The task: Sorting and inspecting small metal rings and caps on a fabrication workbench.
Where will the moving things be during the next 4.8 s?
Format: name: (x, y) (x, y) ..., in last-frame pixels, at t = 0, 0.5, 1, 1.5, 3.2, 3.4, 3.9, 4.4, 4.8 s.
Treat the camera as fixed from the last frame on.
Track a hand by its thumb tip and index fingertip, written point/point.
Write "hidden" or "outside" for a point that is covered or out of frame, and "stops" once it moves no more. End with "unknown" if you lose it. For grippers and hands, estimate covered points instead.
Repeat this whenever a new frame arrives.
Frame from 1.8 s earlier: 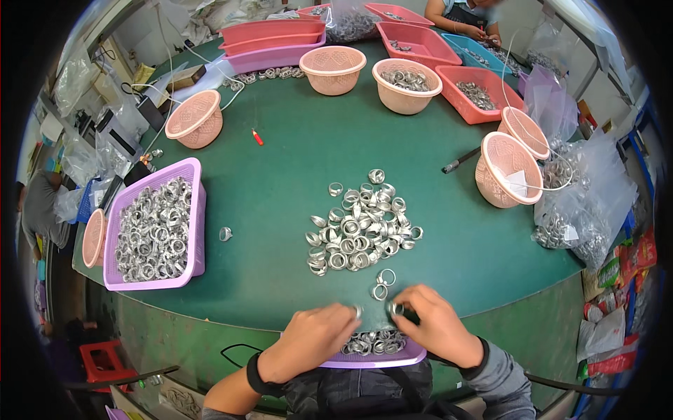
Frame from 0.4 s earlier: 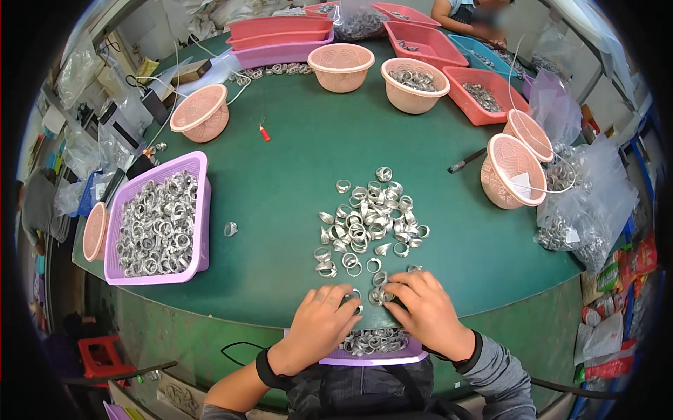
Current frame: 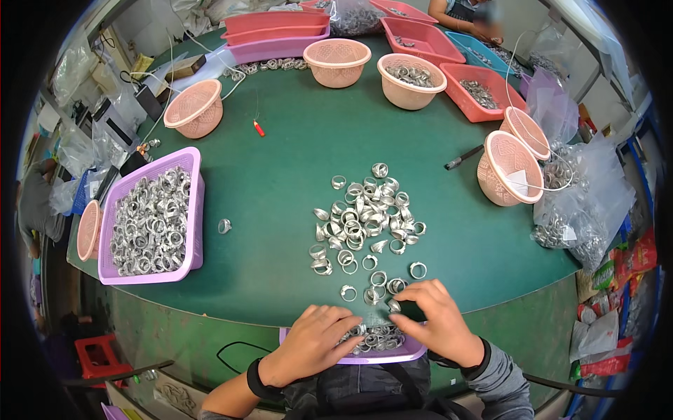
silver metal ring: (360, 330) (367, 356) hidden hidden hidden hidden hidden hidden hidden
silver metal ring: (369, 262) (369, 262) (369, 262) (369, 262) (369, 262) (357, 269) hidden hidden hidden
silver metal ring: hidden hidden hidden hidden hidden hidden (394, 244) (384, 282) hidden
left hand: (359, 341)/(360, 321) (370, 359)/(370, 338) (370, 350)/(368, 333) (374, 331)/(372, 300) (332, 326)/(328, 316) (332, 284)/(326, 281) (341, 338)/(339, 328) (334, 258)/(336, 241) (335, 264)/(329, 256)
right hand: (399, 315)/(402, 297) (403, 343)/(401, 331) (398, 333)/(400, 306) (407, 327)/(408, 301) (379, 319)/(378, 295) (360, 280)/(360, 257) (386, 289)/(391, 268) (396, 277)/(398, 275) (404, 259)/(406, 252)

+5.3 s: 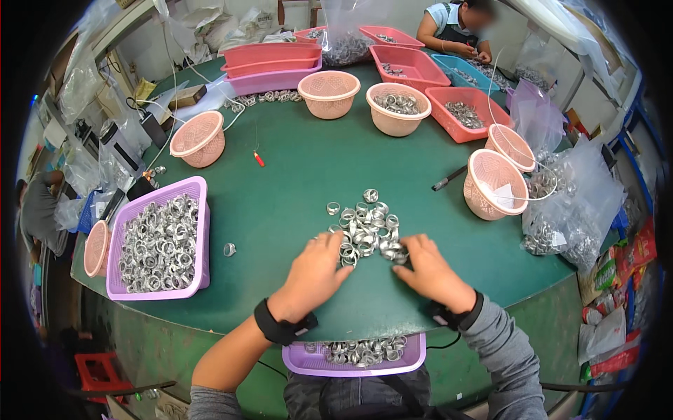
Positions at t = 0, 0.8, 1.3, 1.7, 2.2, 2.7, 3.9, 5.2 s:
silver metal ring: hidden (386, 283) (386, 283) (386, 316) hidden hidden hidden hidden
silver metal ring: hidden hidden (341, 282) (342, 294) (328, 304) hidden hidden hidden
left hand: (345, 263)/(337, 235) (359, 294)/(359, 287) (342, 313)/(337, 292) (342, 306)/(339, 297) (329, 315)/(324, 297) (337, 307)/(336, 295) (373, 318)/(369, 297) (359, 293)/(353, 280)
right hand: (398, 266)/(403, 242) (388, 319)/(396, 316) (393, 311)/(396, 296) (391, 327)/(393, 321) (356, 291)/(364, 282) (364, 299)/(365, 290) (393, 283)/(385, 273) (380, 275)/(380, 261)

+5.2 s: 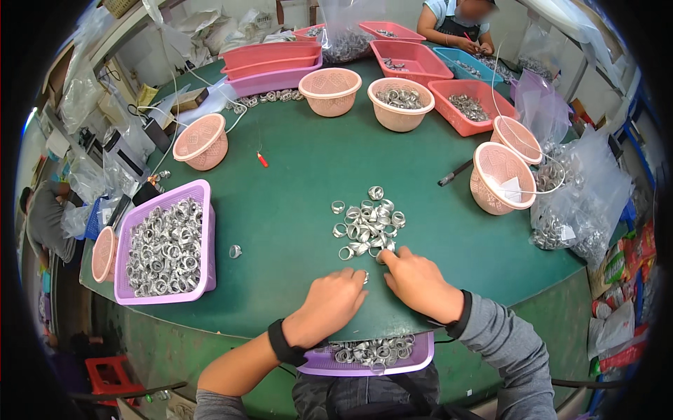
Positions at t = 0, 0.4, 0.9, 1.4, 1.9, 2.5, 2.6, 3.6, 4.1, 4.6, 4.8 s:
purple plastic basket of rings: (367, 355) (367, 355) (367, 355) (367, 355) (362, 349) (362, 342) (362, 342) (367, 350) stops
silver metal ring: hidden hidden (397, 282) (405, 312) hidden hidden hidden hidden hidden hidden hidden
silver metal ring: hidden hidden (359, 289) (354, 304) (343, 292) (343, 292) (343, 292) (343, 292) (345, 296) hidden hidden
left hand: (366, 292)/(360, 280) (358, 319)/(355, 303) (355, 291)/(356, 278) (345, 302)/(352, 287) (349, 401)/(353, 390) (365, 365)/(371, 356) (365, 366)/(372, 358) (363, 243)/(371, 221) (343, 305)/(343, 298) (355, 337)/(354, 320) (351, 296)/(345, 291)
right hand: (387, 275)/(387, 260) (401, 298)/(400, 280) (396, 282)/(393, 268) (408, 312)/(404, 301) (407, 368)/(398, 353) (403, 365)/(391, 352) (402, 365)/(391, 352) (376, 245)/(371, 228) (385, 305)/(390, 294) (394, 306)/(397, 291) (395, 290)/(399, 280)

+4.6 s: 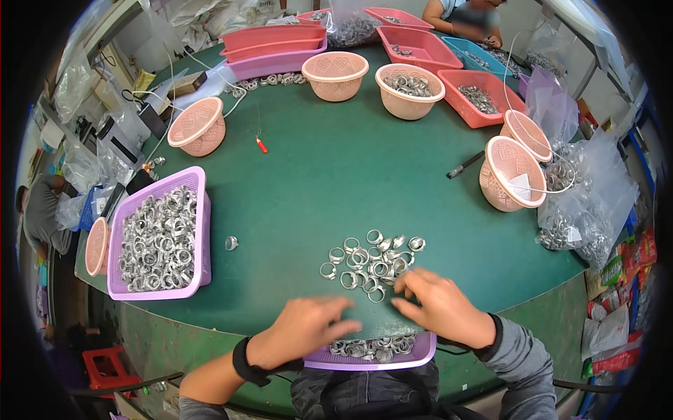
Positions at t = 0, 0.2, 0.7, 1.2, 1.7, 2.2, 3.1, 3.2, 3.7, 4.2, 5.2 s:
silver metal ring: hidden hidden hidden (405, 280) (405, 280) (405, 280) (405, 280) (405, 280) (418, 339) hidden hidden
left hand: (357, 337)/(356, 319) (353, 293)/(347, 287) (370, 303)/(368, 291) (360, 333)/(355, 326) (356, 340)/(356, 332) (355, 362)/(351, 351) (376, 367)/(379, 346) (382, 330)/(379, 311) (374, 334)/(369, 324) (368, 293)/(370, 283) (365, 302)/(366, 282)
right hand: (399, 305)/(402, 289) (399, 287)/(404, 277) (388, 312)/(388, 303) (407, 331)/(408, 327) (405, 337)/(407, 332) (393, 336)/(395, 326) (403, 344)/(408, 325) (407, 313)/(421, 295) (412, 346)/(419, 327) (405, 280)/(407, 272) (391, 288)/(395, 274)

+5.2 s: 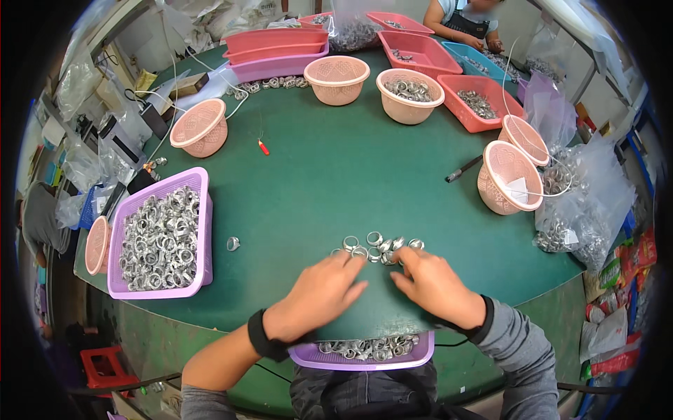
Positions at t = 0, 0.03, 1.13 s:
left hand: (365, 303)/(366, 284) (364, 288)/(364, 270) (361, 348)/(354, 343)
right hand: (391, 289)/(395, 276) (393, 278)/(397, 266) (405, 339)/(407, 334)

